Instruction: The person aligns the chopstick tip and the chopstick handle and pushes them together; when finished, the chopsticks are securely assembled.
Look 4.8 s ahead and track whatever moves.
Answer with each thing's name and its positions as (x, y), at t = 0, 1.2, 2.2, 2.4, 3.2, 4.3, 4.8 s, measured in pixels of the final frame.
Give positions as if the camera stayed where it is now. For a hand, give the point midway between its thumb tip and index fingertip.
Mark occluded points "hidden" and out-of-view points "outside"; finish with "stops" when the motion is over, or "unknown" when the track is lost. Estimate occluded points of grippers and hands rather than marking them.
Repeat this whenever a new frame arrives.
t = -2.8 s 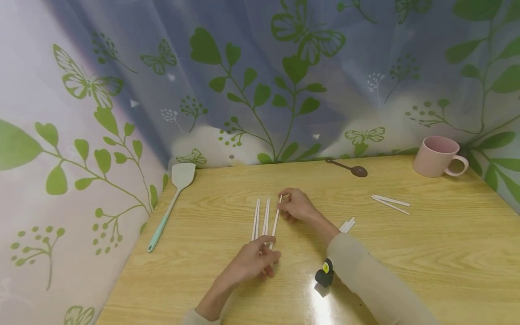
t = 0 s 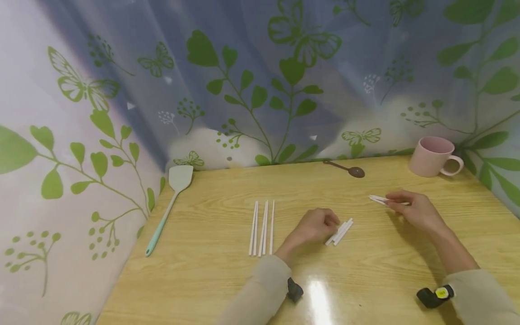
white chopstick handle: (335, 234) (331, 223) (312, 186) (309, 184) (301, 183) (296, 175) (289, 173)
white chopstick tip: (382, 202) (381, 217) (363, 202) (360, 192) (347, 182) (342, 190) (342, 191)
left hand: (334, 224) (322, 222) (311, 195) (310, 191) (307, 191) (304, 196) (303, 193)
right hand: (379, 197) (376, 213) (360, 198) (354, 191) (333, 181) (330, 192) (329, 193)

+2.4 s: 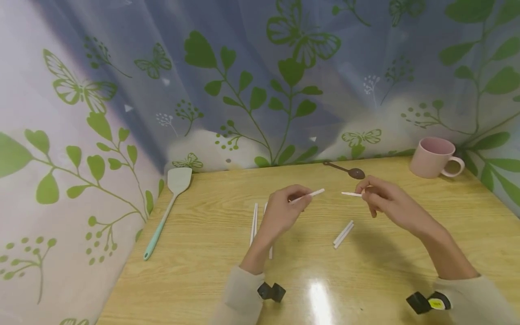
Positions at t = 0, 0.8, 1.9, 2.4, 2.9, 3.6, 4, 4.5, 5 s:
white chopstick handle: (307, 196) (298, 197) (292, 199) (290, 197) (290, 196) (294, 204) stops
white chopstick tip: (360, 195) (347, 185) (342, 194) (343, 195) (342, 196) (343, 201) stops
left hand: (310, 193) (307, 194) (304, 199) (302, 196) (302, 196) (308, 205) stops
right hand: (355, 193) (333, 184) (330, 195) (328, 196) (328, 199) (324, 203) stops

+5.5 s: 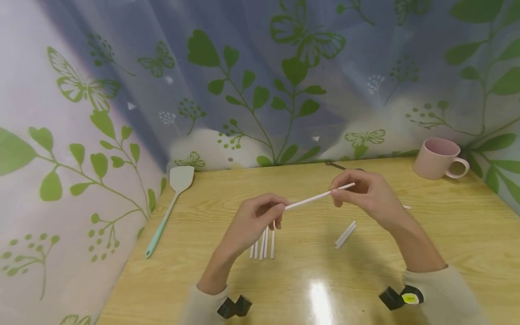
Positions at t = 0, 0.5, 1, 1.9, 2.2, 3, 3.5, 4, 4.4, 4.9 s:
white chopstick handle: (297, 204) (288, 224) (285, 245) (278, 245) (277, 246) stops
white chopstick tip: (336, 190) (313, 196) (296, 207) (284, 210) (282, 212) (277, 215) stops
left hand: (286, 205) (274, 226) (276, 245) (281, 247) (282, 249) (283, 250) (283, 249) (303, 226) (323, 220) (338, 224)
right hand: (329, 191) (314, 189) (296, 195) (283, 200) (282, 201) (280, 199) (284, 197) (327, 187) (366, 190) (385, 195)

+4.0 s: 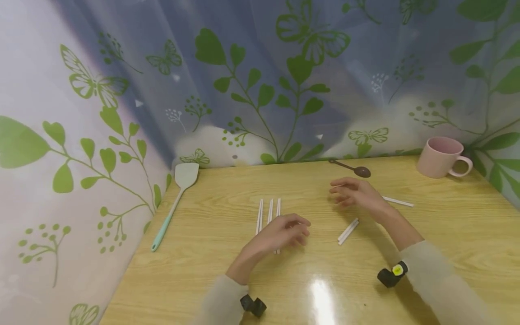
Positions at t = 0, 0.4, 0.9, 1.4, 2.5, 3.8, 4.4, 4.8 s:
white chopstick handle: (348, 229) (348, 229) (348, 229) (349, 226) (344, 218) (314, 191) (289, 194) (292, 189)
white chopstick tip: (396, 202) (396, 202) (396, 202) (389, 202) (390, 212) (362, 188) (333, 190) (335, 188)
left hand: (306, 222) (326, 216) (341, 221) (342, 221) (333, 218) (304, 198) stops
right hand: (330, 184) (369, 188) (387, 193) (384, 197) (382, 209) (344, 190) (322, 195) (320, 193)

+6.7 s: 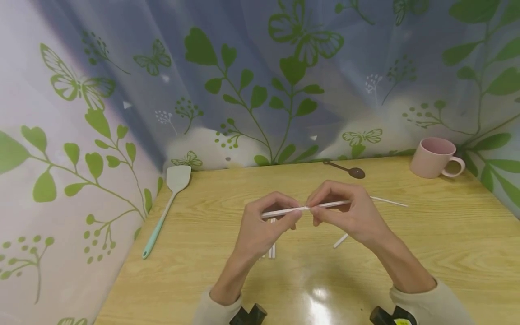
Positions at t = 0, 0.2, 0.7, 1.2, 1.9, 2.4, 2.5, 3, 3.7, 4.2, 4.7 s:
white chopstick handle: (282, 212) (279, 214) (292, 213) (288, 227) (293, 247) (292, 251) (291, 251) (287, 248) (286, 254) stops
white chopstick tip: (329, 205) (328, 205) (329, 194) (316, 192) (301, 205) (294, 211) (293, 212) (287, 213) stops
left hand: (298, 208) (297, 206) (281, 206) (273, 220) (283, 242) (283, 244) (283, 244) (282, 246) (282, 246) (285, 244) (312, 225)
right hand: (309, 207) (310, 203) (316, 193) (315, 183) (300, 191) (292, 198) (291, 199) (286, 200) (292, 197) (336, 187) (371, 189)

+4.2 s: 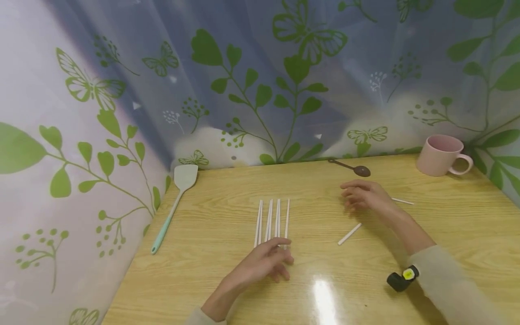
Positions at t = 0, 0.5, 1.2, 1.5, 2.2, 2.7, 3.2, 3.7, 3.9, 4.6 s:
white chopstick handle: (349, 234) (349, 234) (350, 234) (353, 235) (338, 220) (325, 216) (316, 210) (298, 200) (298, 200) (298, 204)
white chopstick tip: (400, 200) (400, 200) (396, 199) (395, 202) (390, 200) (374, 194) (368, 188) (353, 188) (350, 187) (343, 191)
left hand: (289, 241) (316, 222) (347, 229) (347, 233) (335, 221) (326, 214) (320, 207) (307, 195) (308, 197) (312, 203)
right hand: (340, 185) (376, 187) (386, 193) (384, 198) (376, 194) (361, 192) (349, 185) (334, 187) (332, 187) (332, 197)

